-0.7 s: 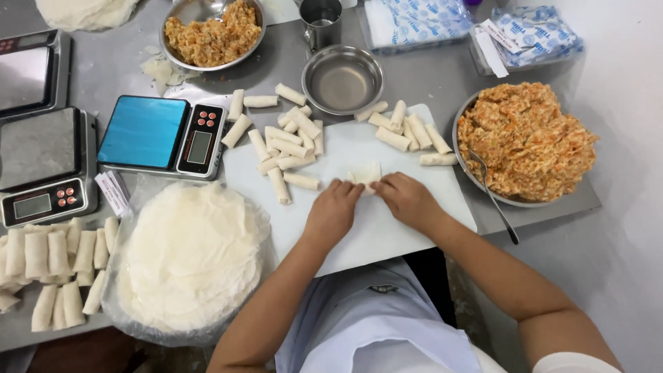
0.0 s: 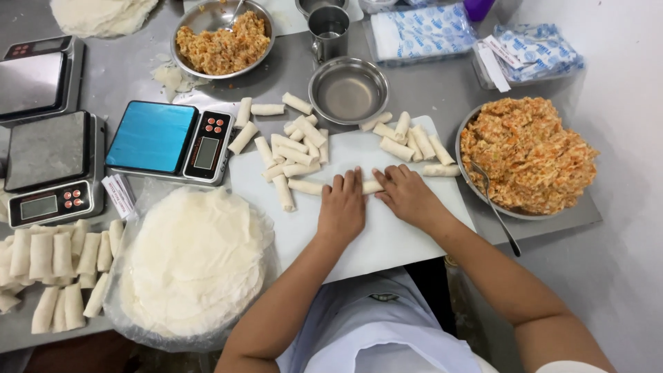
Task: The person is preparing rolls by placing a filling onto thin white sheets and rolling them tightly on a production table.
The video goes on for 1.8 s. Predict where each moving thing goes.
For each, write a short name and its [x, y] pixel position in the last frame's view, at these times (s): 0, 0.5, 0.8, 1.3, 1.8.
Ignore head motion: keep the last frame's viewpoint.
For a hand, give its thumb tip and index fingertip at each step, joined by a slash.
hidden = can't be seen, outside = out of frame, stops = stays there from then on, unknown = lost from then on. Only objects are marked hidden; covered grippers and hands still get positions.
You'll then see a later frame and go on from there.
filled white spring roll: [371, 186] [367, 199] [300, 172] [228, 191] hidden
thin white wrapper sheet: [195, 259] [195, 259] [185, 258] [204, 237] [206, 226]
left hand: [364, 199]/[357, 172] [353, 207]/[356, 181] [241, 241]/[235, 234] [172, 229]/[166, 223] [129, 240]/[151, 207]
right hand: [376, 195]/[373, 173] [368, 210]/[361, 177] [306, 186]/[296, 147] [293, 224]/[286, 207] [246, 209]/[265, 207]

